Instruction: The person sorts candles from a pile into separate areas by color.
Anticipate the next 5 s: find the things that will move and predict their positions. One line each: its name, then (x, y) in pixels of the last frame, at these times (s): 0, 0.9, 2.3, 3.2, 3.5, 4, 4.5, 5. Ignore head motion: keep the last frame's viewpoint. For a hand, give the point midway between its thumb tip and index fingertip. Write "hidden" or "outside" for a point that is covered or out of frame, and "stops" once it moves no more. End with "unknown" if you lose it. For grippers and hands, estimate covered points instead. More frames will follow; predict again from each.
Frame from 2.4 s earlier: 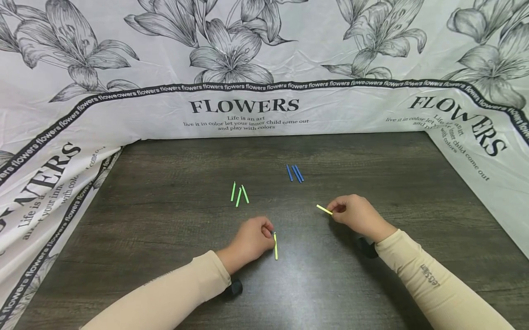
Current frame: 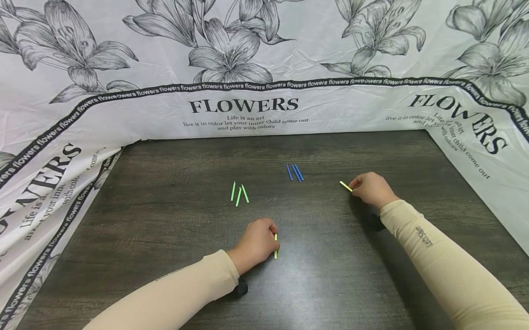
yellow candle: (276, 246) (276, 240) (282, 219) (308, 198) (319, 196) (330, 193) (339, 190) (342, 190)
left hand: (274, 242) (275, 245) (283, 217) (306, 195) (317, 193) (329, 189) (337, 186) (340, 187)

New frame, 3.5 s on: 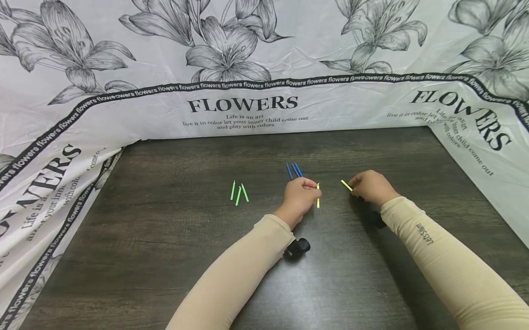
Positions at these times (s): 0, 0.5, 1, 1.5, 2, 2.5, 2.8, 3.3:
yellow candle: (318, 195) (330, 192) (339, 189) (343, 189) stops
left hand: (317, 192) (328, 188) (336, 185) (340, 185) stops

